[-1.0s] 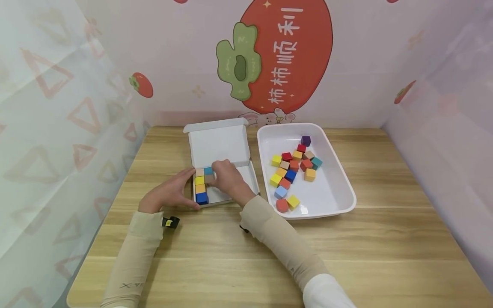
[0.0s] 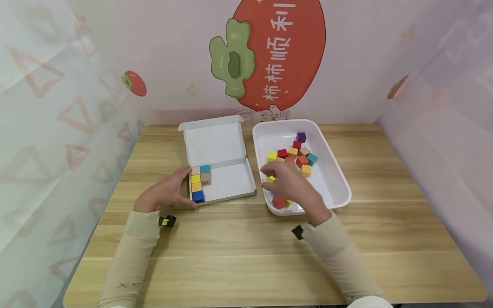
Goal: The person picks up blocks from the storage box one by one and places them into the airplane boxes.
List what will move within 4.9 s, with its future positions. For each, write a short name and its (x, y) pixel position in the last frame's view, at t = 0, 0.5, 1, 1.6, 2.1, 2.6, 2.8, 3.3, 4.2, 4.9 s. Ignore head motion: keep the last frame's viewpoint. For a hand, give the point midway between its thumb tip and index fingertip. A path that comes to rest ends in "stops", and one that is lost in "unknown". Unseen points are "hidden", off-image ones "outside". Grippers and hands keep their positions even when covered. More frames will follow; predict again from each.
yellow cube: (289, 202) (289, 202) (289, 197) (281, 178) (247, 169) (218, 175) (213, 180) (210, 183) (206, 185) (206, 185)
right hand: (261, 181) (290, 195) (288, 201) (280, 182) (245, 173) (215, 179) (211, 184) (209, 188) (217, 183) (280, 193)

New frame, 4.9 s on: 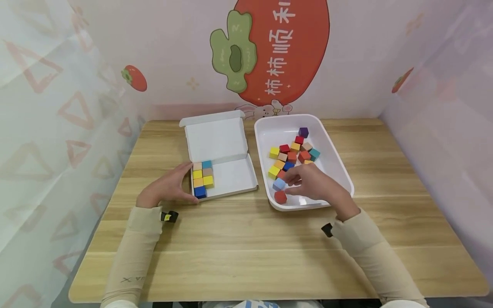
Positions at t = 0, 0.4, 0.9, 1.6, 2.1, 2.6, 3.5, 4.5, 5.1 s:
red-orange cube: (280, 198) (280, 196) (280, 194) (260, 179) (217, 182) (212, 188) stops
right hand: (282, 189) (282, 198) (281, 197) (260, 183) (216, 185) (210, 189) (216, 187) (308, 167) (309, 168)

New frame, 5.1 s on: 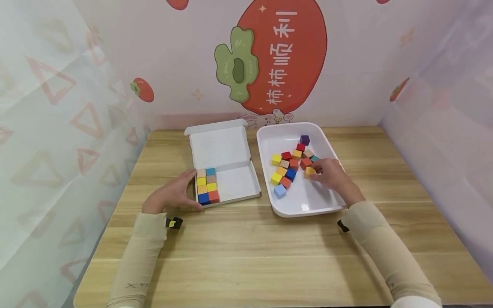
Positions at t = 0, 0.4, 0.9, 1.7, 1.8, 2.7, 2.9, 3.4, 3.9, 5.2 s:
light orange cube: (310, 172) (308, 171) (282, 160) (221, 163) (221, 166) stops
right hand: (311, 174) (308, 174) (280, 164) (220, 164) (220, 168) (219, 172) (221, 170) (245, 166) (276, 177) (281, 194)

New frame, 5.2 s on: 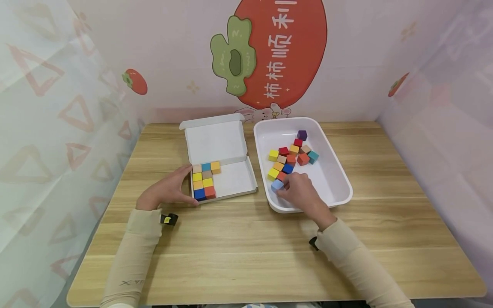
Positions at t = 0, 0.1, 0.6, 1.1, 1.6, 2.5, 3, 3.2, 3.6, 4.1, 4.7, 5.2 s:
light blue cube: (277, 186) (277, 185) (272, 174) (251, 169) (220, 170) (216, 174) stops
red-orange cube: (303, 159) (303, 159) (303, 159) (303, 159) (303, 159) (303, 159) (303, 159) (303, 159) (303, 159) (303, 159) (302, 157) (277, 144)
right hand: (278, 190) (278, 189) (274, 178) (254, 172) (222, 173) (218, 175) (222, 168) (233, 161) (285, 144) (306, 158) (304, 156) (278, 147)

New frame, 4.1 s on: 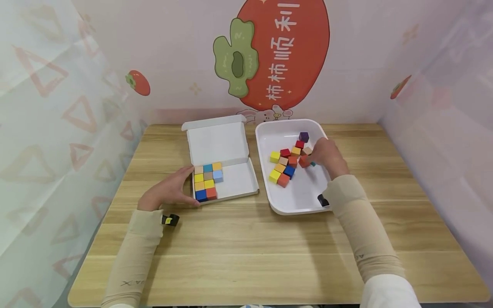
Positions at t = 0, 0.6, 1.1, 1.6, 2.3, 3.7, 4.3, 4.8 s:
red-orange cube: (304, 161) (304, 158) (278, 146) (232, 153) (225, 164) stops
right hand: (307, 160) (305, 157) (280, 148) (233, 155) (224, 166) (285, 152) (294, 163) (294, 161)

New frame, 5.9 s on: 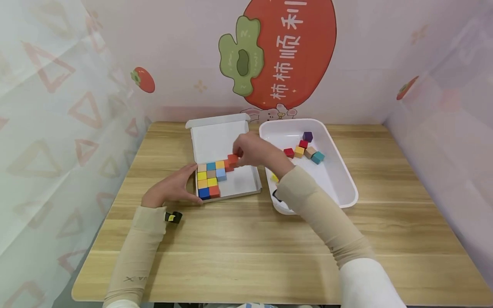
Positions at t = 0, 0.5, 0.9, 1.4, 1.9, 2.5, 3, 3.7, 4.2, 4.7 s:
red-orange cube: (233, 160) (223, 179) stops
dark blue cube: (293, 171) (293, 171) (293, 171) (293, 171) (293, 171) (293, 171) (292, 168) (257, 158) (229, 166) (230, 172)
right hand: (233, 163) (222, 181) (222, 183) (227, 177) (272, 166) (295, 173) (293, 172) (257, 161) (229, 167) (228, 169)

